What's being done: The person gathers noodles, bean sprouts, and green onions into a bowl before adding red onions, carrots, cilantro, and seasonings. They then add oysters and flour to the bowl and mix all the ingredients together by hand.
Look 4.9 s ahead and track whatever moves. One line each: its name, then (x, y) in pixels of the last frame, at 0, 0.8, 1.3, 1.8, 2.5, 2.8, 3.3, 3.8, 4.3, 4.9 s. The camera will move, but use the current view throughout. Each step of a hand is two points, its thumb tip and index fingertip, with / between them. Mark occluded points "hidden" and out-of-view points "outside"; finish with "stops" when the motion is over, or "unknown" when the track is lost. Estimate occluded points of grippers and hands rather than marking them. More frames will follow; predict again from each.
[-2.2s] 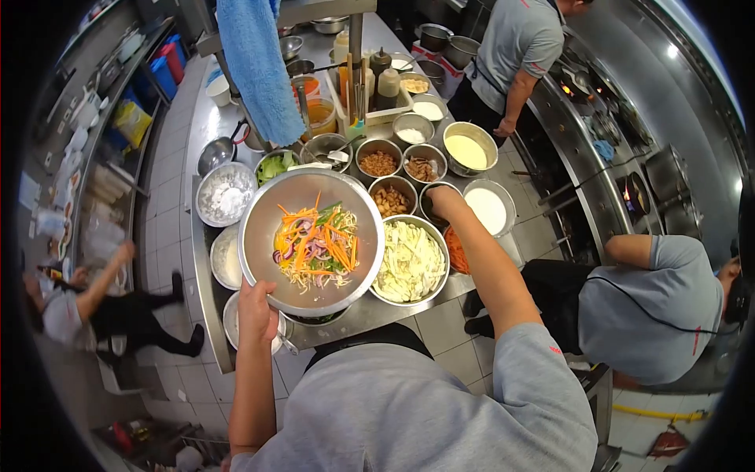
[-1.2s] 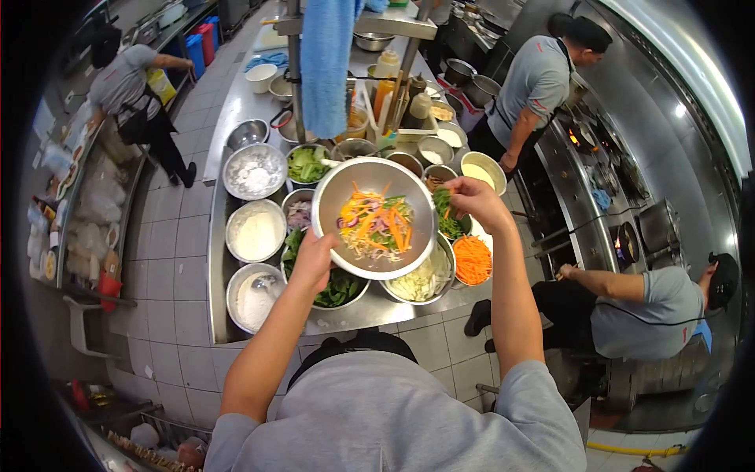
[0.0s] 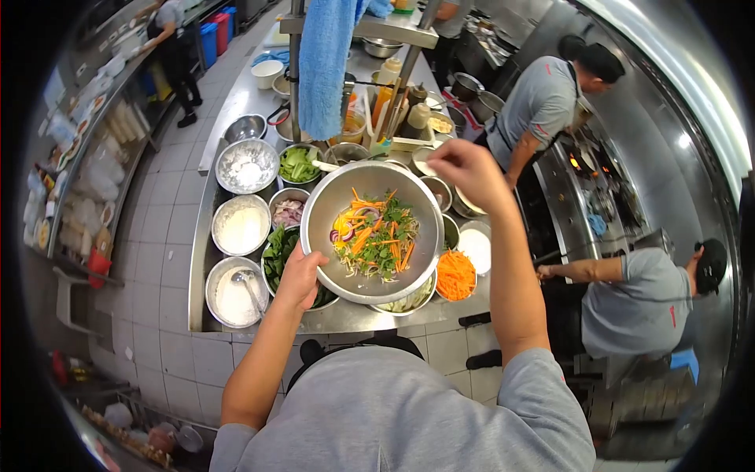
large steel mixing bowl: (372, 232) (403, 208) (414, 201) (422, 194) (430, 184) (439, 175) (433, 178) stops
handful of cilantro: (383, 240) (412, 202) (420, 196) (429, 191) (438, 183) (447, 176) (442, 178) (442, 180) stops
metal seasoning spoon: hidden (445, 101) (436, 98) (444, 99) (454, 98) (468, 107) (454, 116) (458, 124) (464, 131) (468, 136)
left hand: (323, 259)/(323, 232) (394, 245)/(372, 227) (413, 234)/(392, 219) (418, 223)/(401, 210) (420, 210)/(405, 198) (430, 197)/(414, 186) (424, 201)/(408, 189) stops
right hand: (433, 166)/(435, 163) (459, 113)/(462, 108) (435, 95)/(434, 94) (454, 93)/(451, 96) (472, 97)/(468, 97) (488, 95)/(484, 97) (460, 109)/(459, 113) (473, 120)/(470, 121) (471, 121)/(470, 125) (489, 127)/(485, 130)

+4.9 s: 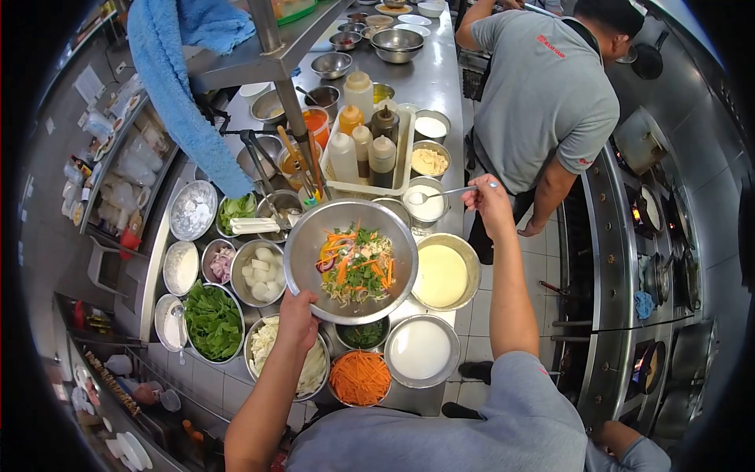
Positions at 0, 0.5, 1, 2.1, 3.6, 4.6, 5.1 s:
large steel mixing bowl: (350, 261) (336, 263) (255, 315) (133, 428) outside outside (155, 464)
handful of cilantro: (365, 273) (349, 277) (271, 333) (140, 430) outside hidden hidden
metal seasoning spoon: (440, 194) (435, 146) (432, 164) hidden hidden hidden hidden
left hand: (314, 296)/(309, 274) (301, 300)/(295, 277) (227, 362)/(219, 335) (153, 454)/(147, 449) unknown
right hand: (480, 180)/(474, 185) (445, 138)/(447, 141) (440, 166)/(456, 158) (132, 413)/(135, 401) (161, 470)/(166, 468) (155, 463)/(160, 461) (146, 448)/(151, 447)

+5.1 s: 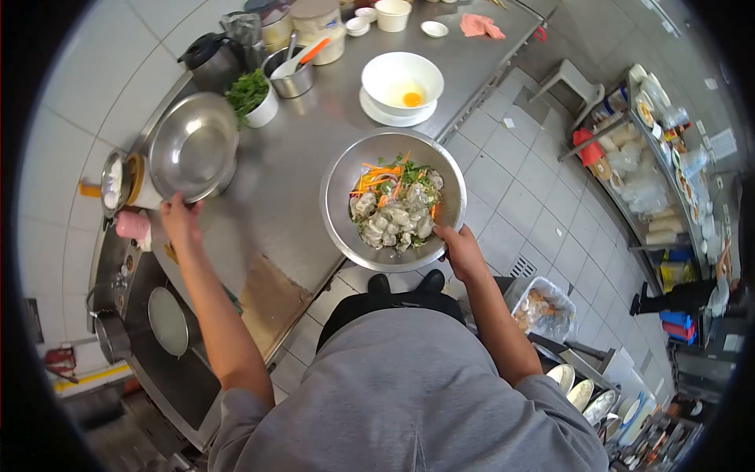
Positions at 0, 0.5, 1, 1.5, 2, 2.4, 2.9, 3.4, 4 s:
large steel mixing bowl: (393, 199) (472, 184) (534, 186) (608, 211) (632, 266) (637, 279) (643, 280) (653, 275) (655, 290)
perforated steel colander: (192, 146) (190, 158) (210, 164) stops
pile of raw oysters: (400, 217) (479, 197) (554, 193) (629, 210) (651, 262) (658, 261) hidden hidden hidden
left hand: (179, 191)/(176, 195) (172, 186)/(168, 194) (451, 143)/(451, 140) (586, 200)/(587, 202) (626, 243)/(626, 249) (635, 251)/(634, 258) (644, 254)/(641, 261) (650, 251)/(647, 258) (653, 268)/(651, 273)
right hand: (437, 227)/(432, 229) (510, 223)/(503, 223) (562, 228)/(554, 228) (623, 238)/(650, 223) (634, 276)/(642, 266) (640, 266)/(658, 277) (644, 258)/(657, 280) (649, 266)/(662, 275) (652, 282)/(662, 302)

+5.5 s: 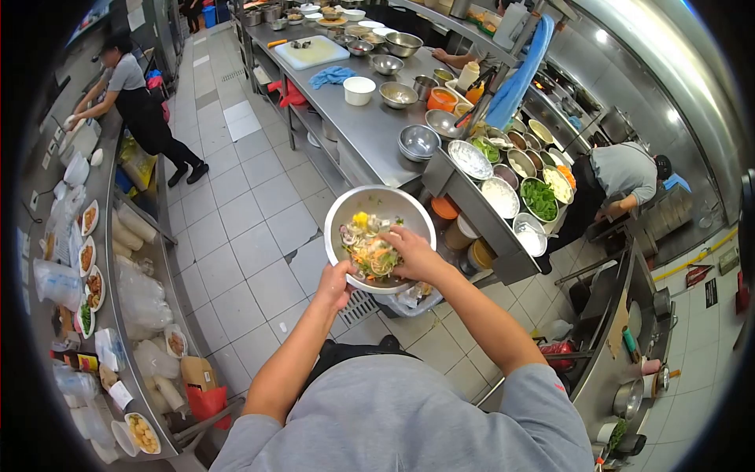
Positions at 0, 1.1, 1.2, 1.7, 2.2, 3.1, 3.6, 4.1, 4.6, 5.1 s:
large steel mixing bowl: (380, 238) (399, 241) (396, 242) (392, 239) (389, 240) (399, 252) (401, 252) (394, 245) (397, 247) (408, 250)
left hand: (353, 267)/(357, 258) (372, 270)/(377, 259) (372, 270)/(376, 260) (368, 268)/(371, 260) (364, 270)/(368, 258) (369, 277)/(374, 266) (372, 275)/(376, 267) (365, 272)/(370, 263) (371, 272)/(374, 261) (376, 271)/(382, 261)
right hand: (396, 262)/(384, 237) (410, 234)/(401, 212) (401, 240)/(399, 213) (394, 256)/(381, 244) (400, 275)/(386, 252) (400, 250)/(387, 226) (397, 249)/(393, 228) (406, 229)/(404, 206) (405, 242)/(403, 222) (405, 252)/(396, 222)

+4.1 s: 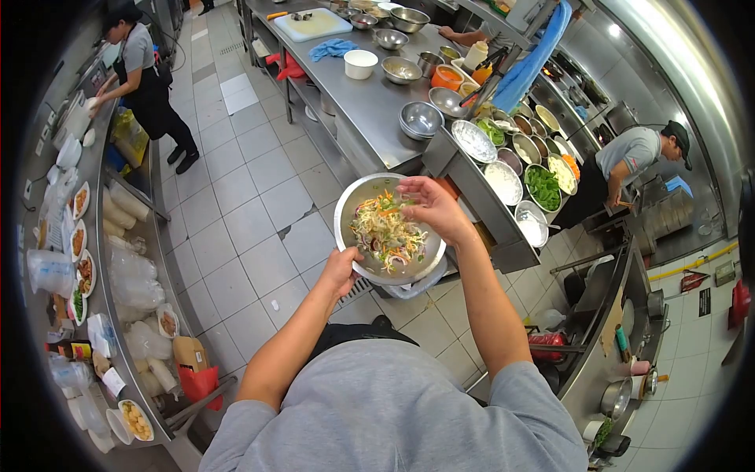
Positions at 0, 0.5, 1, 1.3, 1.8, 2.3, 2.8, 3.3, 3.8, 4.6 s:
large steel mixing bowl: (390, 229) (394, 230) (406, 234) (396, 229) (399, 226) (397, 231) (401, 228) (384, 222) (395, 224) (410, 226)
left hand: (359, 257)/(365, 247) (365, 256)/(369, 245) (371, 256)/(377, 245) (363, 255)/(368, 243) (367, 253)/(372, 241) (366, 260)/(371, 247) (370, 256)/(375, 242) (356, 252)/(360, 238) (365, 251)/(369, 240) (378, 256)/(381, 243)
right hand: (405, 214)/(404, 189) (402, 226)/(402, 205) (403, 237)/(394, 204) (401, 244)/(388, 226) (404, 227)/(397, 205) (395, 236)/(396, 210) (383, 233)/(398, 194) (398, 257)/(382, 242) (418, 222)/(407, 202) (419, 226)/(415, 203)

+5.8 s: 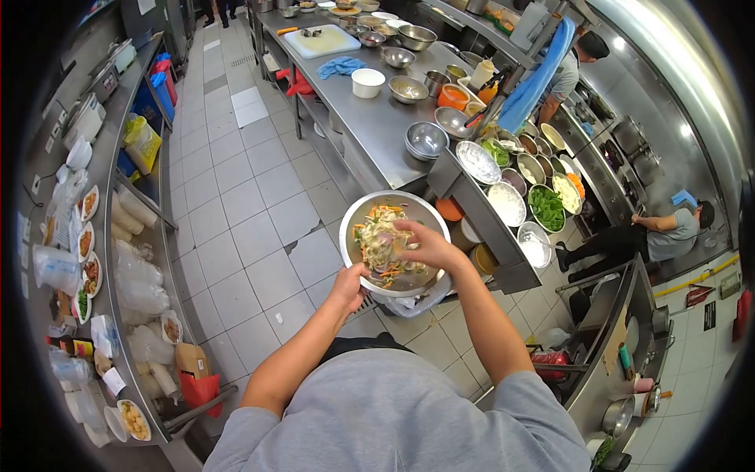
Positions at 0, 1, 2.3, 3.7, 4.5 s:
large steel mixing bowl: (395, 243) (400, 259) (470, 276) (478, 267) (482, 263)
left hand: (367, 270)/(371, 262) (366, 278)/(371, 273) (444, 302)/(444, 291) (454, 289)/(453, 278) (458, 283)/(457, 273)
right hand: (403, 256)/(397, 219) (401, 252)/(406, 232) (470, 271)/(466, 258) (548, 261)/(548, 261) (564, 251)/(560, 253)

